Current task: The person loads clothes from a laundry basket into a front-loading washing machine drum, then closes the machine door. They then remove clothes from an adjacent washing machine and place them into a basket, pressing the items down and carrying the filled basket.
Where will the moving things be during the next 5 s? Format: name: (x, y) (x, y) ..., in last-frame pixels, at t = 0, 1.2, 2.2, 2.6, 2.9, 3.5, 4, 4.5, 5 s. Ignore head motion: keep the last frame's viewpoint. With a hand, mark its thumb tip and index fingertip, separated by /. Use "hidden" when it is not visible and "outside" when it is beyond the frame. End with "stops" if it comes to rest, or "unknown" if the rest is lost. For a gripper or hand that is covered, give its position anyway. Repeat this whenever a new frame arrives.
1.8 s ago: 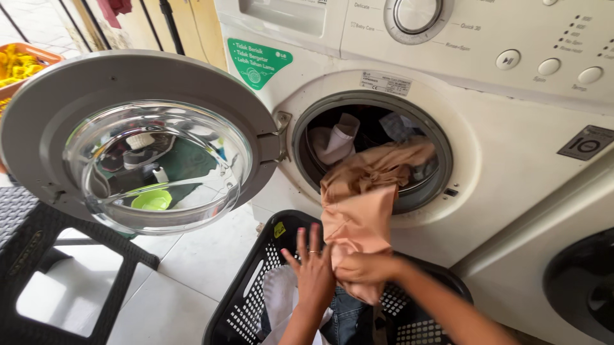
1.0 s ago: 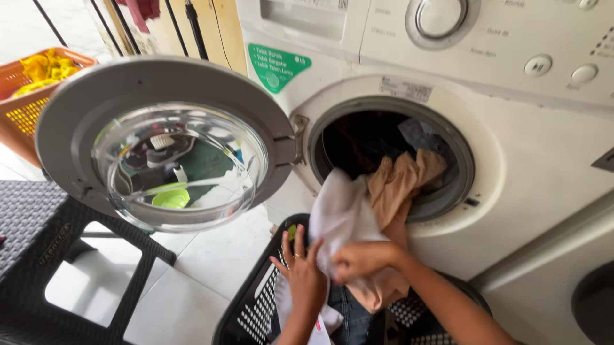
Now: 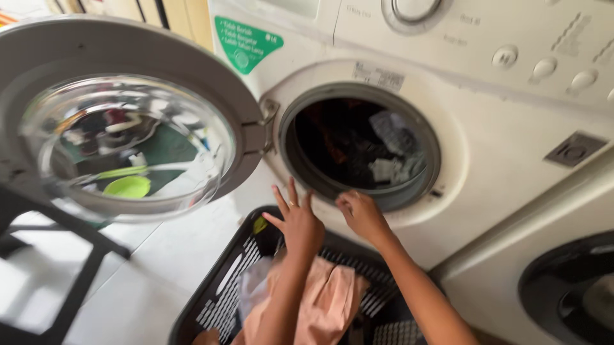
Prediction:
dark gray garment: (363, 155) (352, 181) (297, 265) (291, 277) (235, 262) stops
light gray checked cloth: (395, 170) (382, 200) (347, 283) (344, 264) stops
large white garment: hidden hidden (398, 152) (398, 152) (398, 152) (338, 218) (339, 237) (319, 254) (318, 264)
left hand: (308, 221)/(312, 194) (323, 197)/(317, 185) (290, 206)/(277, 195) (327, 273)/(334, 246) (313, 201)/(306, 177) (290, 195)/(286, 171) (320, 216)/(314, 192) (301, 214)/(305, 198) (310, 217)/(312, 198)
right hand: (339, 203)/(337, 199) (347, 234)/(355, 243) (331, 336)/(324, 322) (346, 231)/(342, 216) (345, 149)/(337, 135) (341, 268)/(326, 256) (358, 164)/(358, 160) (340, 174)/(341, 167) (347, 159)/(359, 164)

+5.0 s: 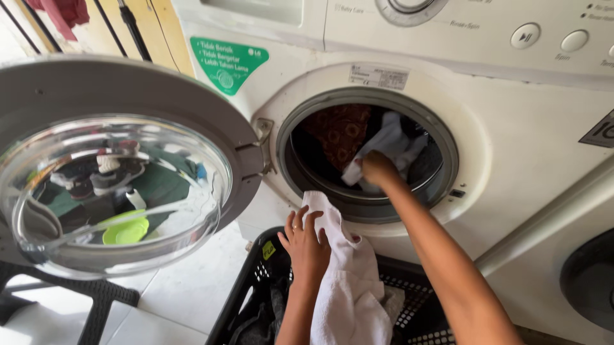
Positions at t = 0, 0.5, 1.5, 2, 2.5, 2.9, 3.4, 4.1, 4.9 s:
black garment: hidden (386, 143) (369, 205) (361, 290) outside outside outside outside hidden
red and cream patterned cloth: (341, 132) (341, 132) (359, 147) (357, 204) (372, 301) (398, 332) (393, 302) stops
dark batik garment: hidden hidden hidden hidden (364, 155) (364, 155) (364, 155) (346, 157) (342, 261)
left hand: (321, 232)/(321, 213) (322, 220)/(326, 204) (337, 252)/(322, 211) (331, 249)/(326, 219) (305, 235)/(310, 221) (325, 254)/(327, 243) (328, 236)/(328, 218) (325, 220)/(322, 206) (318, 237)/(312, 220)
right hand: (349, 165)/(363, 167) (352, 174)/(362, 179) (378, 246)/(391, 249) (390, 282)/(388, 272) (393, 307)/(375, 276) outside/(349, 317) (368, 251)/(365, 242) (345, 178)/(349, 180) (343, 179)/(350, 166)

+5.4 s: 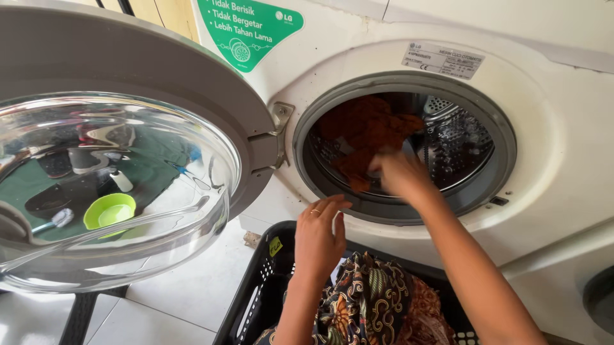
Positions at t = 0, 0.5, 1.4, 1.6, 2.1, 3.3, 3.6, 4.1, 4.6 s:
orange garment: (366, 132) (365, 137) (371, 251) (373, 254) (373, 254) (373, 254) (339, 280) (365, 301) (364, 287)
white triangular cloth: hidden hidden (366, 136) (366, 136) (368, 136) (373, 138) (404, 273) outside outside
left hand: (338, 214)/(346, 204) (336, 218)/(344, 209) (324, 210)/(334, 201) (335, 216)/(349, 205) (335, 222)/(347, 208) (332, 226)/(337, 204) (327, 264)/(351, 250) (340, 249)/(336, 230) (343, 326)/(332, 286)
right hand: (387, 173)/(374, 170) (371, 156)/(372, 151) (399, 185)/(393, 187) (396, 166)/(397, 158) (363, 144)/(363, 118) (389, 178)/(385, 177) outside/(409, 324) (346, 340)/(325, 293) outside/(345, 322)

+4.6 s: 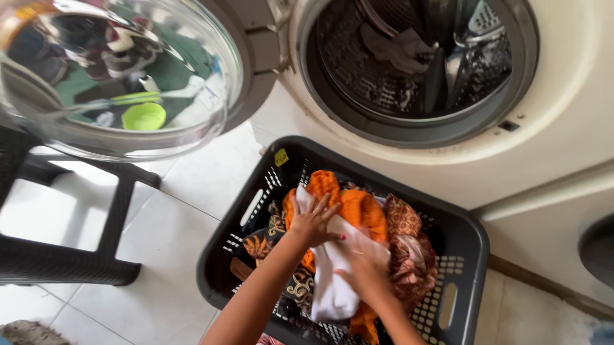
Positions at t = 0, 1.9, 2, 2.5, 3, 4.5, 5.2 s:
black laundry basket: (343, 264) (343, 264) (343, 264) (343, 264) (343, 264) (343, 264) (372, 257)
white triangular cloth: (341, 264) (338, 212) (338, 212) (338, 212) (338, 212) (343, 254) outside
left hand: (339, 237)/(336, 204) (336, 162)/(335, 135) (337, 163)/(335, 137) (337, 167)/(336, 143) (331, 172)/(334, 137) (320, 282)/(321, 236) (267, 236)/(261, 206)
right hand: (337, 271)/(341, 234) (426, 91)/(423, 79) (411, 95)/(413, 84) (403, 74)/(412, 67) (401, 61)/(413, 50) (351, 261)/(334, 229) (461, 287)/(509, 280)

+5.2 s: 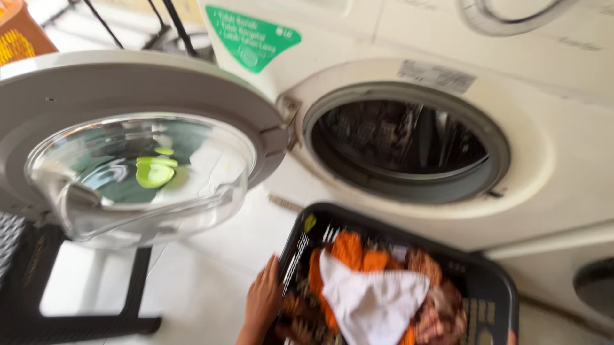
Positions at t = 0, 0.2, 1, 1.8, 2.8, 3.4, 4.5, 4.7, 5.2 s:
black laundry basket: (384, 297) (386, 318) outside outside outside stops
round washing machine door: (134, 151) (134, 151) (134, 151) (134, 151) (134, 151) (188, 183) (380, 208) (382, 202) (382, 200)
left hand: (280, 283)/(272, 254) (279, 300)/(267, 282) outside/(299, 339) outside/(405, 314) (320, 268)/(269, 199) (169, 179)/(124, 120) (316, 319)/(312, 251) (313, 316)/(309, 249) (368, 288)/(354, 208)
right hand: (473, 320)/(519, 311) outside outside outside outside/(491, 284) (323, 334)/(337, 277) (466, 228)/(510, 214) (478, 199)/(525, 217) (475, 223)/(516, 201)

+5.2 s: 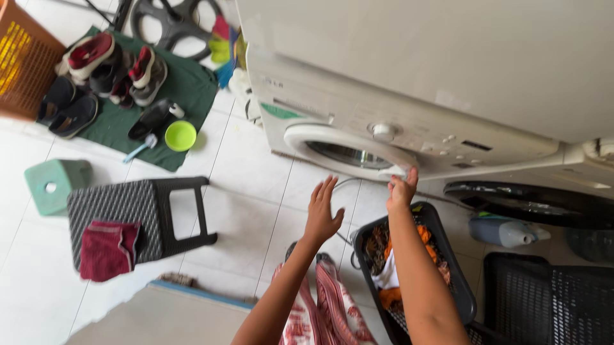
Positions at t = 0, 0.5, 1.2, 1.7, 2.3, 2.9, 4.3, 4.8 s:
black laundry basket: (414, 268) (414, 268) (414, 268) (414, 268) (399, 274) (402, 280) (419, 341) (447, 325)
round washing machine door: (349, 153) (337, 152) (313, 143) stops
left hand: (341, 210)/(334, 178) (363, 195)/(368, 157) (381, 257)/(386, 225) (395, 266)/(396, 241) (361, 239)/(355, 213) (364, 229)/(356, 221) (361, 265)/(355, 257) (387, 253)/(372, 239)
right hand: (392, 173)/(415, 159) (393, 230)/(416, 215) (438, 291)/(456, 284) (441, 335)/(451, 330) (424, 330)/(433, 336) (434, 336)/(435, 344) outside outside

